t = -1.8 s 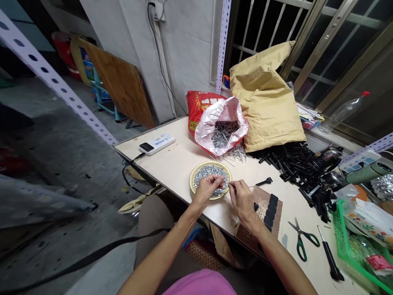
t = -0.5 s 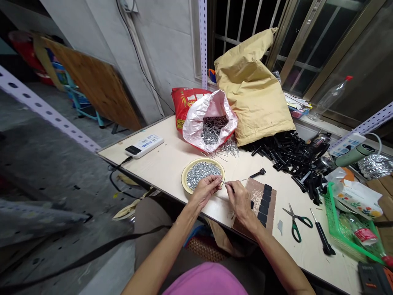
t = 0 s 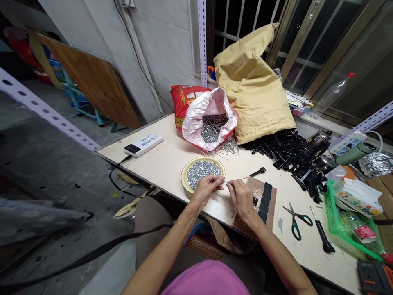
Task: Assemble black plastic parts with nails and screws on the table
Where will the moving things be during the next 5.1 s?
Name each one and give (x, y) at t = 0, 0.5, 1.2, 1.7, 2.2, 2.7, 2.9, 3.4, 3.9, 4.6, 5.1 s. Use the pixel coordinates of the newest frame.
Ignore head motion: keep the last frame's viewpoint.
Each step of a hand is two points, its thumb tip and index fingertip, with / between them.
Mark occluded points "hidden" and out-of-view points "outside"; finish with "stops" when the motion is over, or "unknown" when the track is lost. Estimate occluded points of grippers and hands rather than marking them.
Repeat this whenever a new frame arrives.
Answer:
black plastic part with nail: (254, 200) (231, 185) (232, 185) (234, 186) (237, 189) (238, 188) (239, 189) (237, 188) stops
left hand: (225, 179)/(222, 180) (226, 180)/(223, 180) (228, 180)/(225, 181) (231, 181)/(227, 182) (232, 181)/(228, 182) (230, 178)/(227, 179) (230, 177)/(227, 178) (233, 179)/(230, 180) (235, 180)/(231, 179) (236, 182)/(232, 183) (235, 181)/(231, 183)
right hand: (228, 183)/(226, 186) (230, 184)/(227, 187) (231, 184)/(227, 186) (233, 186)/(228, 187) (232, 186)/(230, 187) (233, 184)/(230, 187) (232, 183)/(229, 185) (237, 189)/(234, 188) (239, 187)/(235, 186) (239, 187)/(236, 192) (235, 187)/(232, 188)

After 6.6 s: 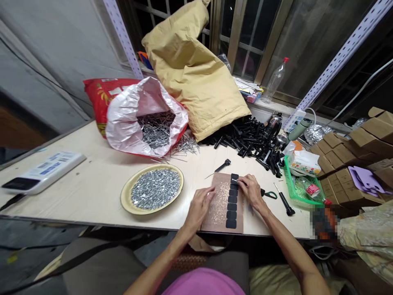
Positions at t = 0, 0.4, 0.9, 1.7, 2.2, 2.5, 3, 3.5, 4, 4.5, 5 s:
black plastic part with nail: (260, 192) (259, 187) (259, 192) (259, 202) (254, 284) hidden hidden hidden hidden hidden hidden
black plastic part with nail: (222, 166) (222, 166) (222, 166) (222, 166) (222, 166) (222, 166) (222, 166) (223, 162) (173, 177) (175, 179) (181, 182)
left hand: (212, 193)/(214, 187) (218, 202)/(221, 188) (211, 204)/(220, 189) (211, 204)/(220, 188) (211, 204)/(221, 189) (213, 203)/(222, 188) (189, 190)/(197, 179) (160, 182)/(167, 187) (158, 173)/(162, 175) (157, 174)/(159, 175) (166, 178)/(168, 176)
right hand: (237, 181)/(234, 183) (236, 190)/(234, 193) unknown

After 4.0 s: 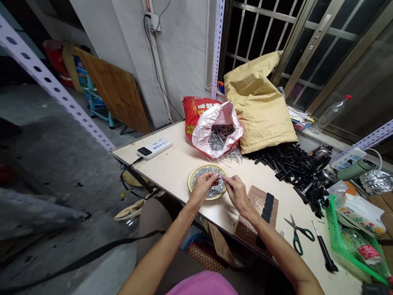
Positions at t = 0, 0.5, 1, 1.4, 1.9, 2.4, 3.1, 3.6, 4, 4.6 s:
black plastic part with nail: (227, 180) (227, 182) (230, 187) (255, 202) (256, 203) (258, 205) (263, 211) (267, 204) (271, 210) (282, 234)
left hand: (220, 174)/(219, 176) (220, 174)/(218, 176) (223, 179)/(222, 178) (227, 183)/(226, 183) (231, 185)/(228, 188) (231, 187)/(227, 191) (234, 187)/(229, 192) (236, 187)/(229, 195) (239, 189)/(232, 198) (253, 200)/(243, 208)
right hand: (224, 183)/(217, 177) (224, 182)/(216, 177) (227, 185)/(222, 184) (229, 187)/(227, 189) (231, 189)/(229, 190) (233, 191)/(230, 193) (235, 194)/(233, 195) (240, 194)/(237, 197) (242, 197)/(240, 199) (254, 210)/(253, 216)

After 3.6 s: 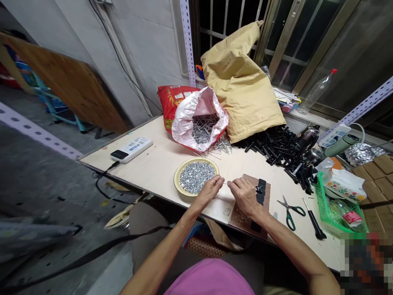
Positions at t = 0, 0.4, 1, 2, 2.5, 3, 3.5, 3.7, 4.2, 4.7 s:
black plastic part with nail: (259, 190) (262, 195) (274, 215) (292, 240) (292, 242) (260, 196) (258, 192) (257, 194) (254, 200) (253, 202)
left hand: (225, 178)/(219, 187) (228, 180)/(223, 189) (243, 188)/(235, 197) (256, 206)/(246, 213) (261, 204)/(255, 214) (260, 190)/(263, 189) (259, 195)/(259, 193) (258, 197)/(259, 193) (258, 202)/(261, 201) (258, 206)/(260, 202)
right hand: (230, 184)/(228, 188) (233, 187)/(232, 189) (246, 198)/(246, 203) (258, 213)/(255, 217) (263, 212)/(260, 215) (260, 192)/(256, 193) (270, 188)/(261, 183) (266, 189)/(258, 186) (264, 195)/(259, 196) (263, 200)/(258, 200)

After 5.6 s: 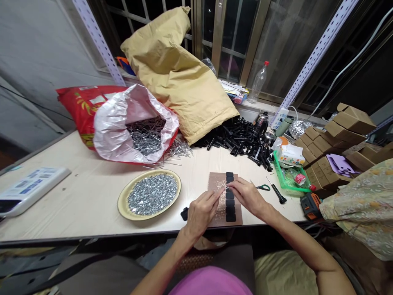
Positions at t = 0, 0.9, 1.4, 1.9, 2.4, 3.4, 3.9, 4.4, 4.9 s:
black plastic part with nail: (187, 212) (222, 193) (210, 221) (206, 221) (206, 226) (204, 226) (202, 226) (210, 209) (205, 224)
green-handled scissors: (260, 187) (260, 187) (259, 189) (259, 187) (233, 195) (232, 195) (255, 188) stops
right hand: (229, 188)/(224, 189) (233, 188)/(232, 193) (265, 196)/(262, 197) (263, 194)/(253, 183) (234, 205)/(229, 191) (236, 206)/(231, 194) (257, 196)/(255, 188) (232, 187)/(227, 187) (227, 186)/(226, 187)

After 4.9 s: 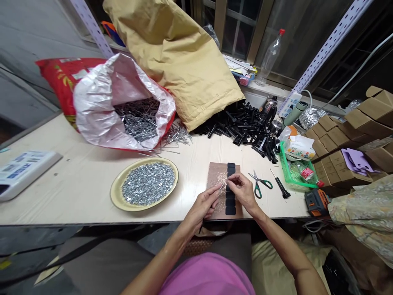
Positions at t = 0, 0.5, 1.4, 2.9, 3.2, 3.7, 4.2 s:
black plastic part with nail: (203, 219) (219, 190) (219, 195) stops
left hand: (223, 191)/(223, 184) (225, 191)/(225, 184) (223, 196)/(227, 191) stops
right hand: (228, 180)/(227, 180) (227, 182)/(228, 181) (226, 190)/(222, 190) (225, 189)/(223, 193) (225, 188)/(225, 194) (225, 185)/(223, 191) (223, 183)/(225, 187)

